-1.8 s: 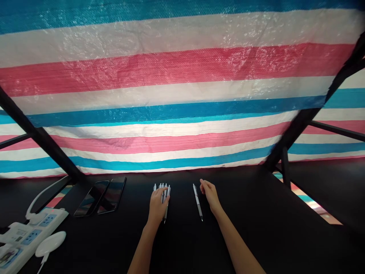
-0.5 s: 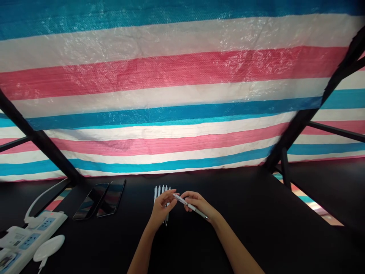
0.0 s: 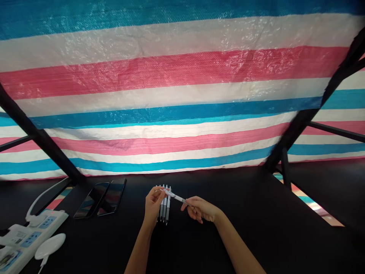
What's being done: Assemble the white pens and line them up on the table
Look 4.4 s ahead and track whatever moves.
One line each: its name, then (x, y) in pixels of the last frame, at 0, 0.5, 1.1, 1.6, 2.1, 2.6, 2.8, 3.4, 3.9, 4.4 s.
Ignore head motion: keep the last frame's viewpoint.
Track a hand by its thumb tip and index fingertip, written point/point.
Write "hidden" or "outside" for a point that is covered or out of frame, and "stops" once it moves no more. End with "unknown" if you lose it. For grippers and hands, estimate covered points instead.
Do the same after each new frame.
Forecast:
white pen with grey grip: (180, 199) (177, 194) stops
right hand: (185, 198)/(182, 210) (184, 196)/(184, 204) (183, 195)/(182, 199) (181, 196)/(180, 199) (183, 195)/(183, 201) (188, 190)/(188, 198) (187, 195)/(187, 194) (185, 197)/(185, 192) (185, 195)/(183, 195) (183, 197)/(182, 193)

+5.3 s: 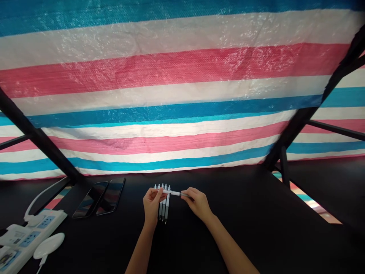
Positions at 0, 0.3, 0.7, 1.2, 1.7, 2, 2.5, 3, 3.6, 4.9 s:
white pen with grey grip: (176, 193) (173, 190) (170, 187) (170, 189) (174, 191) (176, 192) (178, 192) (175, 192) stops
left hand: (163, 188)/(160, 193) (157, 186)/(155, 192) (151, 186)/(151, 189) (153, 185)/(152, 188) (159, 186)/(158, 189) (163, 187)/(161, 191) (165, 188)/(163, 191) (161, 187)/(160, 189) stops
right hand: (182, 195)/(179, 194) (185, 193)/(183, 192) (190, 188)/(188, 187) (188, 190)/(186, 188) (184, 193)/(182, 191) (183, 194)/(181, 193) (184, 192)/(182, 196) (185, 192)/(187, 195) (186, 191)/(185, 192) (185, 193)/(185, 192)

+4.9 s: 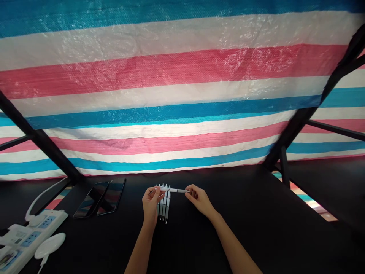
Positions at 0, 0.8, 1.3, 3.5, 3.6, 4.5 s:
white pen with grey grip: (174, 190) (174, 191) (173, 192) (166, 202) stops
left hand: (160, 187)/(159, 189) (161, 187)/(160, 189) (159, 186)/(158, 186) (160, 187)/(157, 182) stops
right hand: (186, 192)/(185, 192) (187, 190)/(189, 201) (184, 190)/(190, 206) unknown

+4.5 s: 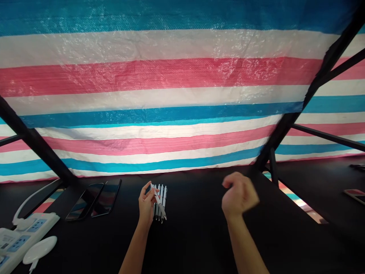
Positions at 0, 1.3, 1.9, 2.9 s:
white pen with grey grip: (160, 203) (176, 205) (176, 204) (183, 200)
bunch of white pens: (159, 203) (158, 202) (166, 204) (175, 202)
left hand: (155, 187)/(151, 182) (154, 193)/(150, 189) (164, 198)/(160, 196) (169, 196)/(167, 196)

